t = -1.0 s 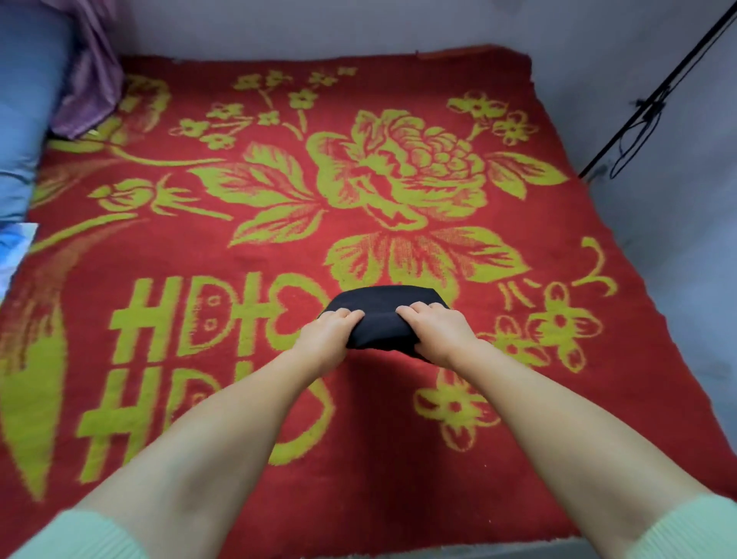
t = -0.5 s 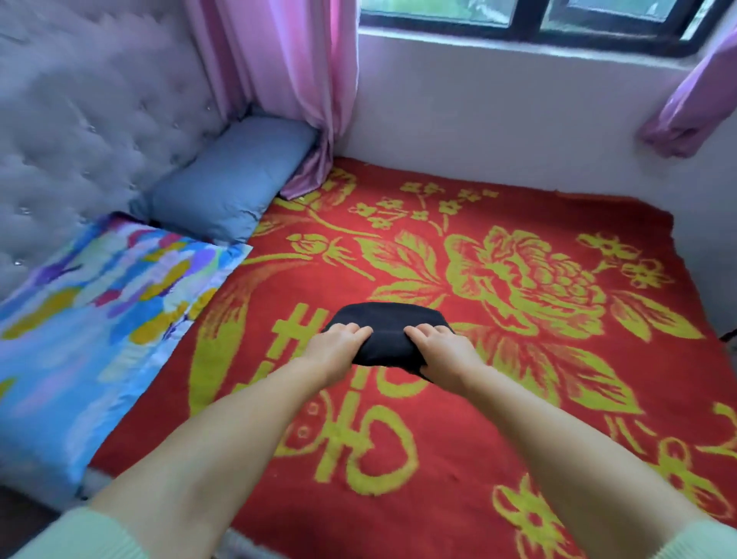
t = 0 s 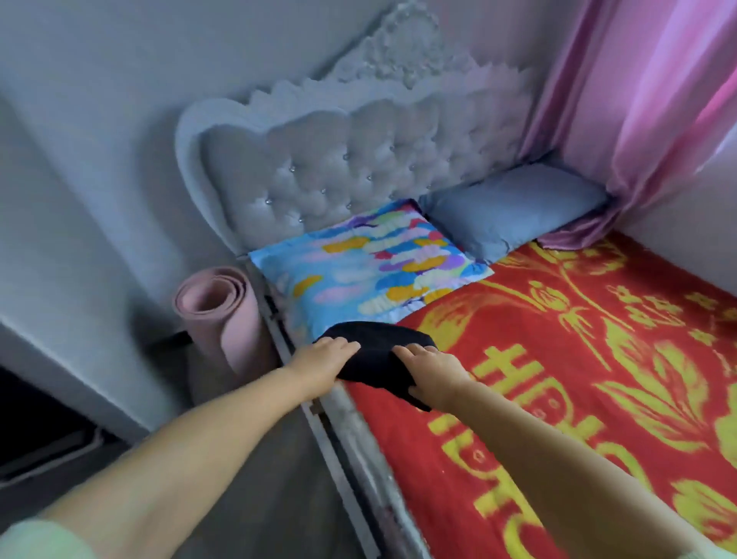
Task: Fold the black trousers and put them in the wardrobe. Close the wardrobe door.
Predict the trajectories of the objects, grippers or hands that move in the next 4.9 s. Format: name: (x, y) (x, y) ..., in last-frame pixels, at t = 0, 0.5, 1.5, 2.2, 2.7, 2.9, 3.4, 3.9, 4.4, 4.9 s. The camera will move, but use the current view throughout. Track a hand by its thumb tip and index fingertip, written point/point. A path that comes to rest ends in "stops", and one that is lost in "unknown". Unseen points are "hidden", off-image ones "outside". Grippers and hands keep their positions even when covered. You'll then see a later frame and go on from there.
folded black trousers: (375, 355) outside outside outside outside outside outside stops
left hand: (321, 367)/(353, 346) outside outside outside outside outside outside outside outside outside
right hand: (408, 382)/(394, 344) (145, 538)/(93, 509) outside outside (69, 462)/(35, 442) (70, 461)/(36, 440) outside/(1, 450) outside outside outside

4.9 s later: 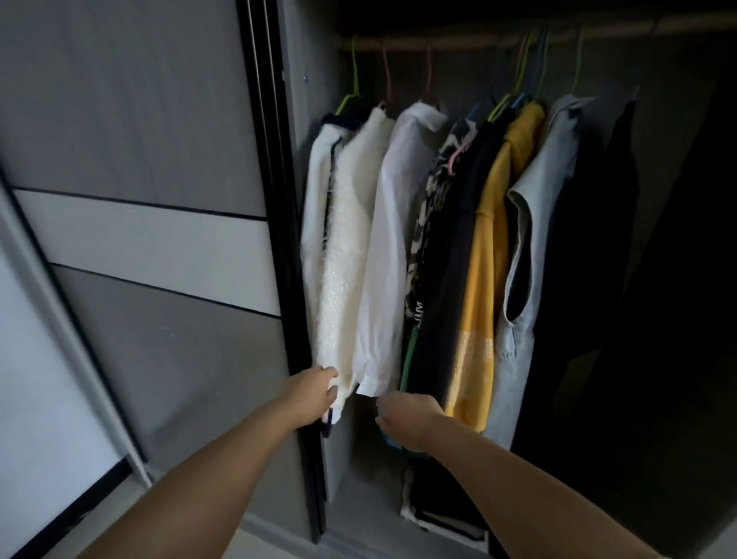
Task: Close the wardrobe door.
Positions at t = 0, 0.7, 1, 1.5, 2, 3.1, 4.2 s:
grey sliding wardrobe door with white stripe: (159, 259) (145, 226) (148, 232) (174, 238) (265, 253) (503, 250) (569, 267)
left hand: (335, 384)/(335, 373) (276, 264)/(267, 247) (267, 269)/(271, 251) (294, 275)/(307, 257) (393, 297)/(420, 268) (650, 336)/outside (732, 342)/outside
right hand: (377, 413)/(385, 408) (280, 296)/(299, 277) (282, 297)/(296, 290) (309, 298)/(322, 292) (417, 321)/(437, 306) (591, 364)/(676, 350) (702, 478)/outside

